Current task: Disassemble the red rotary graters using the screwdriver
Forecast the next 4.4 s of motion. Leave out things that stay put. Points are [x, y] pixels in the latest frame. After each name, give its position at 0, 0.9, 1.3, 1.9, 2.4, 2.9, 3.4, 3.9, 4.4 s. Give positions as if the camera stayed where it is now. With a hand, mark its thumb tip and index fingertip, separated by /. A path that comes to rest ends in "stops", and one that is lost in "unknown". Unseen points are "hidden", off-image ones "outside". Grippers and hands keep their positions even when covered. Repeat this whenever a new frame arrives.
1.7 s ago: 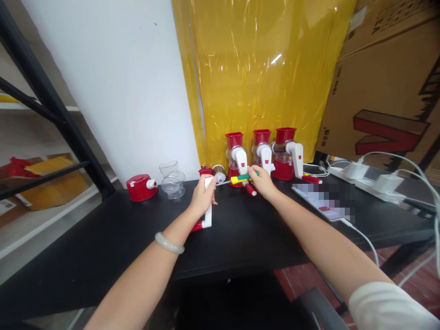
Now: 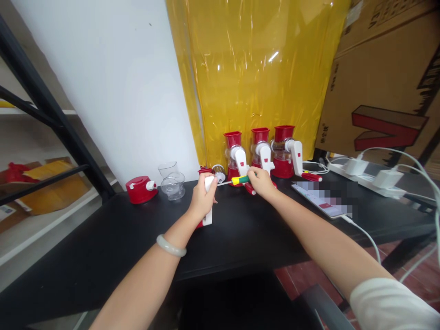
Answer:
right hand: [249, 171]/[251, 179] [250, 170]/[255, 178] [250, 167]/[249, 174] [248, 162]/[250, 173] [245, 165]/[247, 171] [245, 165]/[246, 166] [247, 164]/[246, 166] [245, 164]/[245, 174] [247, 163]/[246, 171]

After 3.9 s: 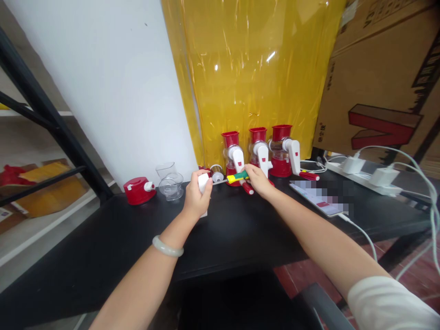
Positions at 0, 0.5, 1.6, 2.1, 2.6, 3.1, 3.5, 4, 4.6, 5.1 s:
white crank handle with red grip: [204, 201] [206, 207] [205, 203] [207, 208] [207, 210] [204, 203] [204, 205] [205, 209] [203, 205] [203, 203]

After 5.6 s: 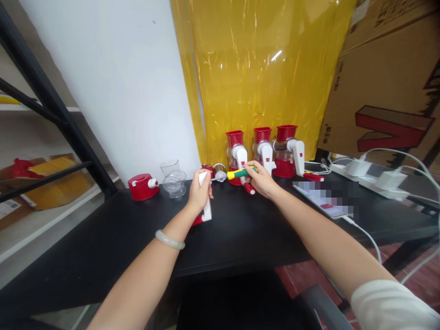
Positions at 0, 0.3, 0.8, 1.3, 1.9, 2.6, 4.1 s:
left hand: [210, 172]/[209, 174] [211, 172]/[210, 174] [214, 172]/[212, 179] [213, 176]/[211, 174] [211, 173]/[210, 173] [216, 173]/[214, 179] [222, 177]/[217, 180]

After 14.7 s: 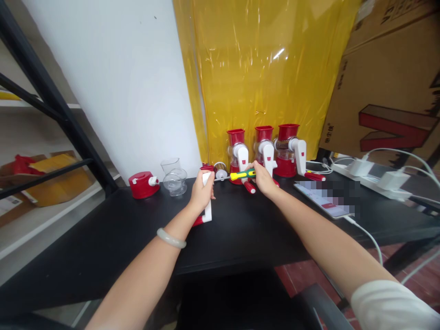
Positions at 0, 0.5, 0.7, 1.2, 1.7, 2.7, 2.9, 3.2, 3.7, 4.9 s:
right hand: [253, 160]/[248, 172] [249, 162]/[249, 166] [250, 164]/[249, 166] [253, 160]/[247, 172] [246, 165]/[246, 170] [248, 164]/[248, 169] [248, 165]/[248, 166] [250, 164]/[249, 167] [247, 164]/[248, 170] [246, 166]/[247, 168]

